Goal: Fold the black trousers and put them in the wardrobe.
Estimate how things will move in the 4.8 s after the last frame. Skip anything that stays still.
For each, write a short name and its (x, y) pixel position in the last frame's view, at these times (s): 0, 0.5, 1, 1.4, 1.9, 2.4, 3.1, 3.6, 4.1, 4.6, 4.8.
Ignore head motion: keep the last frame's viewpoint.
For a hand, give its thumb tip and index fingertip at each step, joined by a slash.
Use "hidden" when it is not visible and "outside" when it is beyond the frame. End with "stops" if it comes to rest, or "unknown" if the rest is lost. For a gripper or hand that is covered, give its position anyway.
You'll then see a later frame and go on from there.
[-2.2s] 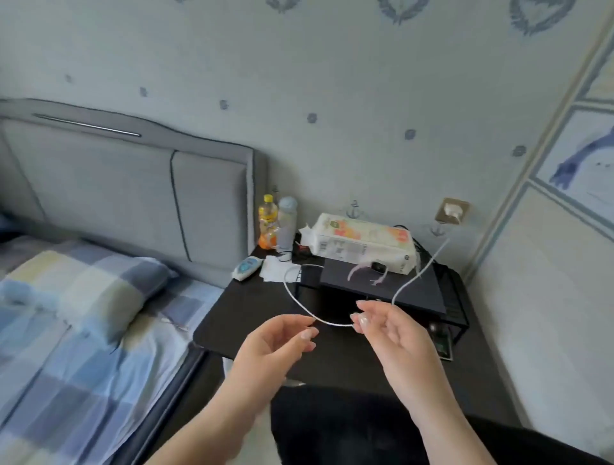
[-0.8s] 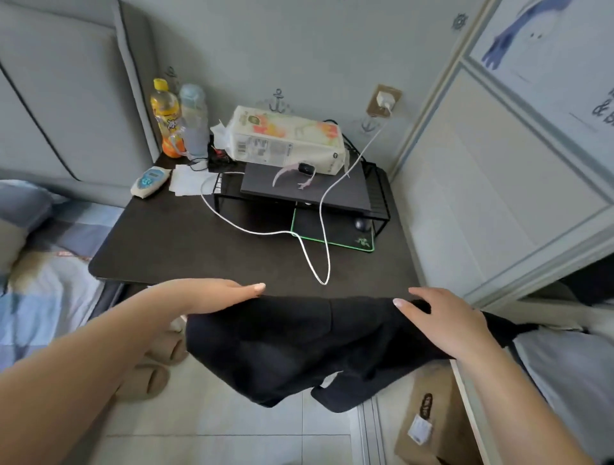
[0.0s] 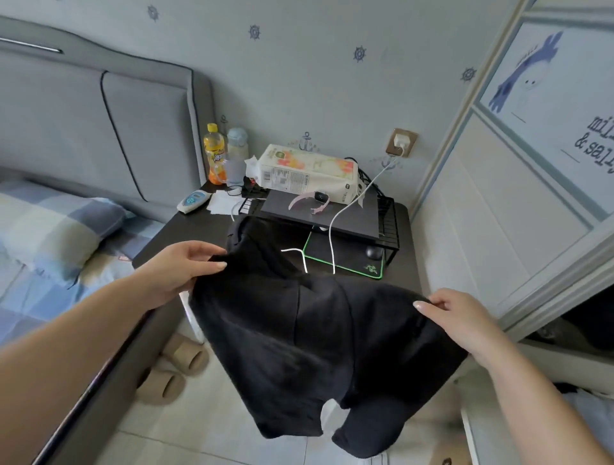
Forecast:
black trousers: (321, 336) (199, 337) outside outside outside outside hidden hidden hidden outside outside
left hand: (224, 269)/(228, 259) (13, 285)/(7, 296) unknown
right hand: (414, 302)/(423, 313) (244, 277)/(238, 266) unknown

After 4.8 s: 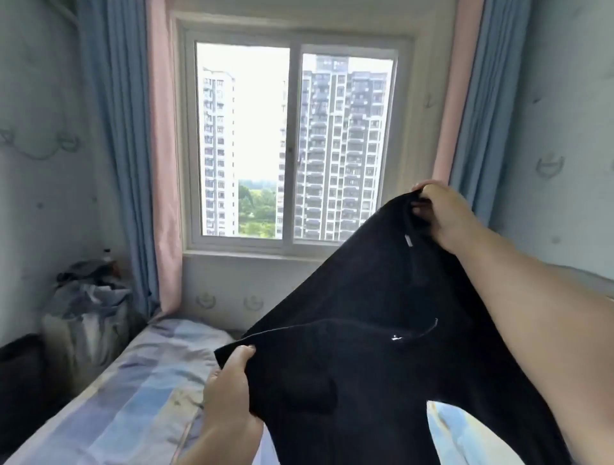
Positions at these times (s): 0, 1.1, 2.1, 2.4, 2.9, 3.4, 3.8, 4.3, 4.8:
black trousers: (389, 364) outside outside outside outside outside outside outside outside
left hand: (258, 345)/(261, 341) outside outside outside outside outside outside outside outside
right hand: (425, 199)/(414, 191) (24, 444)/(33, 431) outside outside outside outside outside outside outside

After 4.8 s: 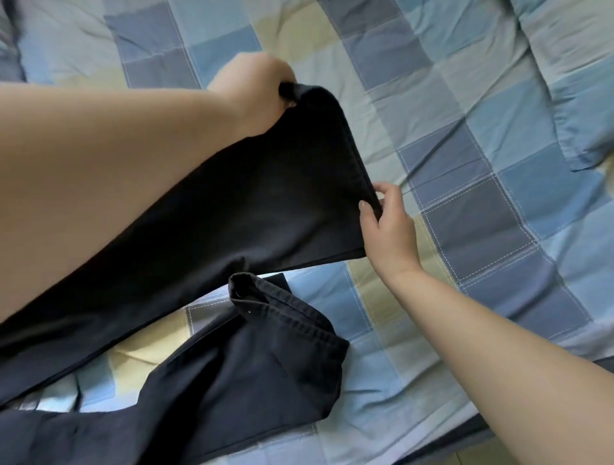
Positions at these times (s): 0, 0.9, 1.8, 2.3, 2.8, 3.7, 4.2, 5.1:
black trousers: (187, 278) (183, 288) (237, 346) (112, 365) (112, 365) (15, 373) (77, 322) (116, 288)
left hand: (280, 92)/(287, 93) (252, 286)/(237, 276) (352, 286)/(354, 283) outside outside outside outside outside
right hand: (363, 199)/(366, 186) (323, 360)/(331, 352) (443, 359)/(454, 342) outside/(234, 455) outside outside outside (35, 329)/(11, 329)

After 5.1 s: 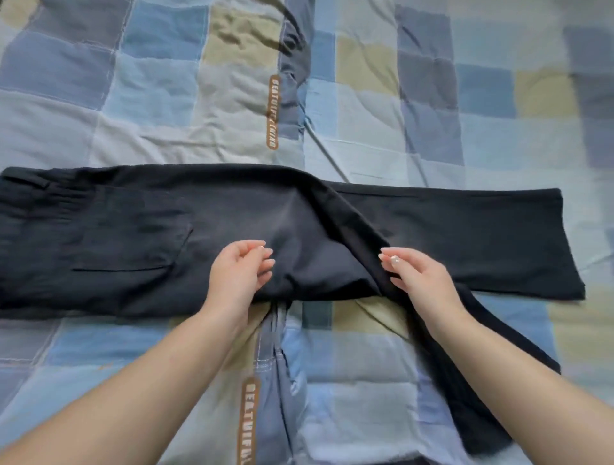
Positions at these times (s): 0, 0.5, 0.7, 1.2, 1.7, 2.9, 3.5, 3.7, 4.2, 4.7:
black trousers: (293, 235) (293, 235) (320, 229) (350, 237) (430, 236) (395, 246) (285, 243) (279, 246) (284, 247) (272, 247)
left hand: (261, 249)/(262, 244) (451, 356)/(413, 352) (467, 361)/(456, 361) (533, 294)/(544, 302) (575, 171)/(575, 172) (404, 295)/(382, 288) (200, 317)/(204, 310) (169, 295)/(172, 293) (169, 300)/(163, 305) (153, 299)/(153, 292)
right hand: (393, 258)/(380, 250) (570, 412)/(540, 379) (567, 448)/(529, 401) (555, 392)/(551, 374) outside (542, 295)/(542, 297) (276, 294)/(281, 300) (287, 323)/(286, 343) (287, 303)/(286, 309) (252, 327)/(262, 353)

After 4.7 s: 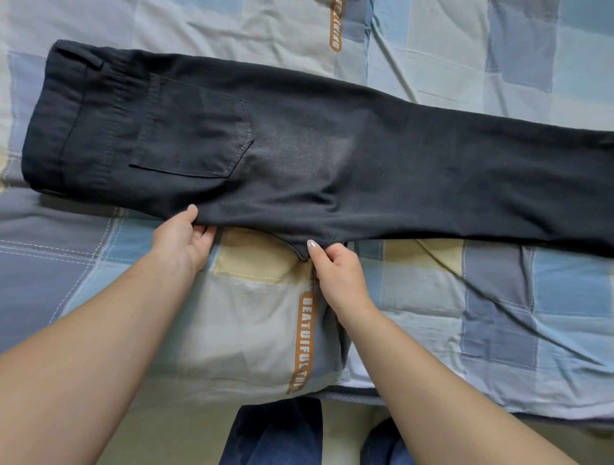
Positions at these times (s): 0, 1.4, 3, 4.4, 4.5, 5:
black trousers: (326, 163) (413, 179) (582, 198) outside outside (608, 198)
left hand: (200, 208)/(199, 202) (417, 92)/(419, 28) (483, 183)/(473, 171) outside outside (580, 203)/(526, 201)
right hand: (308, 240)/(319, 264) (399, 41)/(361, 53) outside (613, 269)/outside outside outside

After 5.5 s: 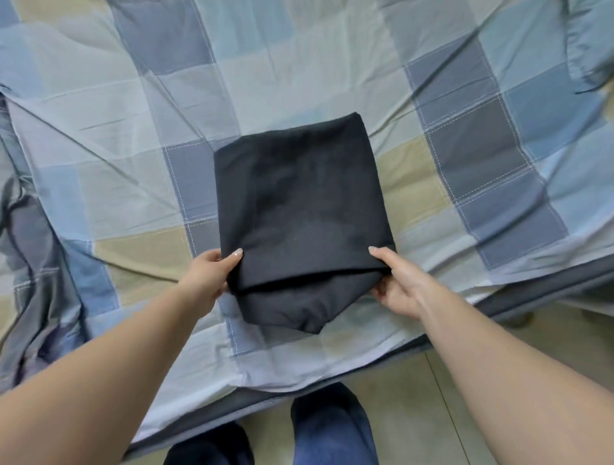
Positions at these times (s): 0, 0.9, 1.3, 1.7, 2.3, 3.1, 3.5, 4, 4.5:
black trousers: (302, 221) (293, 308) (295, 310) (291, 302) (286, 368) hidden hidden hidden hidden
left hand: (243, 249)/(244, 257) (237, 247)/(229, 253) (223, 215)/(221, 234) (229, 292)/(236, 299) (205, 354)/(214, 342) unknown
right hand: (364, 250)/(362, 252) (339, 216)/(349, 221) (344, 205)/(349, 218) (339, 284)/(341, 286) (361, 401)/(358, 384) unknown

